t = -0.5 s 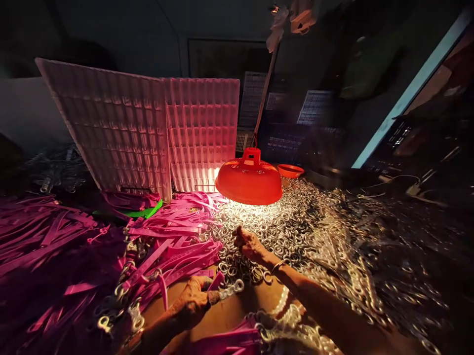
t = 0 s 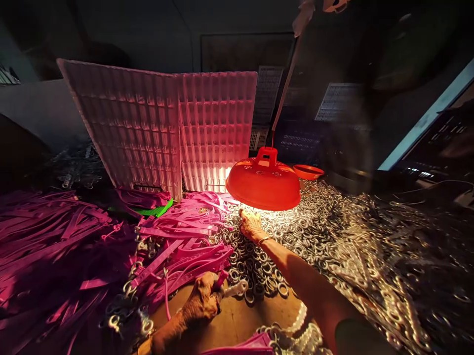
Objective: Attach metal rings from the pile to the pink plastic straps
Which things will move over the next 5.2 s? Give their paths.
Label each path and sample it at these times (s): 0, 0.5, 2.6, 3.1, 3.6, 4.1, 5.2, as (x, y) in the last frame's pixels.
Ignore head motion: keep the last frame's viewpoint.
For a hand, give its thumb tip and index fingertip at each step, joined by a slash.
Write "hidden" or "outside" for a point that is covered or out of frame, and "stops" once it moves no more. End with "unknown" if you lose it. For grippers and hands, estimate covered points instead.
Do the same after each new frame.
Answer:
pink plastic strap: (220, 280) (215, 283) (221, 261) (233, 274) (231, 276) (226, 280) outside
metal ring: hidden hidden (243, 254) (246, 266) (243, 269) (238, 272) outside
left hand: (225, 291)/(221, 290) (232, 287)/(227, 289) (224, 256)/(228, 269) (238, 270)/(234, 281) (239, 276)/(227, 285) (236, 287)/(232, 297) outside

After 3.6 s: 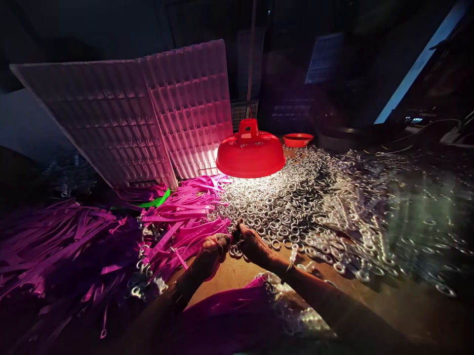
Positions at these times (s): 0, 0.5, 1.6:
pink plastic strap: (224, 240) (222, 244) (186, 322)
metal ring: (236, 234) (233, 237) (242, 315)
left hand: (231, 238)/(223, 248) (230, 248)/(228, 255) (241, 316)/(244, 341)
right hand: (236, 236)/(235, 237) (234, 245)/(232, 246) (242, 336)/(238, 318)

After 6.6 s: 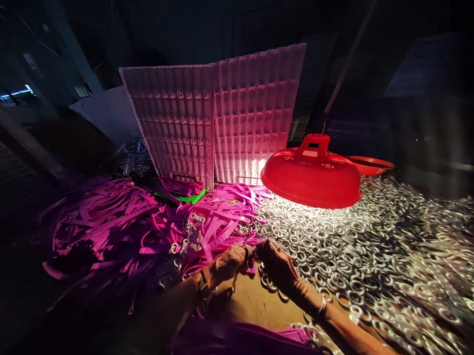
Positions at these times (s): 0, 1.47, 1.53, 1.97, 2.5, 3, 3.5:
pink plastic strap: (246, 252) (252, 254) (253, 252) (212, 305) (215, 325) (214, 335) (212, 349)
metal ring: (258, 251) (264, 244) (267, 254) (283, 354) outside outside outside
left hand: (259, 251)/(252, 259) (267, 255)/(258, 263) (267, 255)/(256, 263) (284, 333)/outside outside outside outside
right hand: (261, 250)/(260, 250) (265, 251)/(266, 255) (264, 262)/(264, 262) outside/(280, 349) outside outside outside

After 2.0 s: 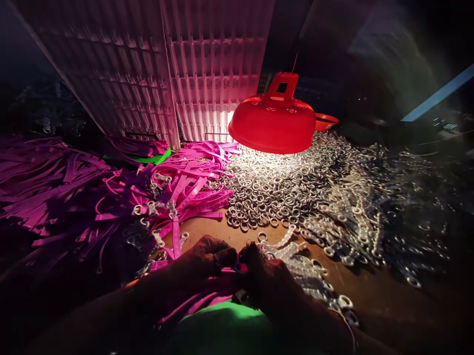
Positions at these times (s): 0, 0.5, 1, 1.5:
pink plastic strap: (178, 247) (182, 260) (183, 267) (182, 277)
metal ring: (239, 264) (233, 280) (238, 292) (237, 287)
left hand: (239, 251)/(234, 269) (234, 267)/(227, 290) (233, 284)/(230, 306) (237, 298)/(237, 316)
right hand: (241, 279)/(237, 261) (239, 295)/(236, 295) (239, 295)/(234, 297) (237, 306)/(232, 284)

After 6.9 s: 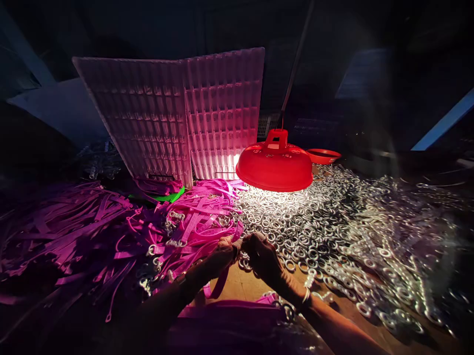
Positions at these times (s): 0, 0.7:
left hand: (245, 242)/(237, 253) (251, 235)/(242, 244)
right hand: (247, 246)/(246, 249) (270, 224)/(270, 226)

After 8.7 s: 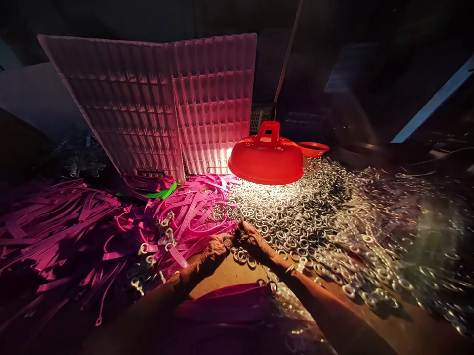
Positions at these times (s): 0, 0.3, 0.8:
pink plastic strap: (222, 240) (204, 267) (184, 318)
metal ring: (237, 231) (235, 248) hidden
left hand: (236, 241)/(232, 249) (235, 244)/(229, 256) (248, 329)/(251, 350)
right hand: (237, 229)/(242, 234) (235, 263)/(230, 248) unknown

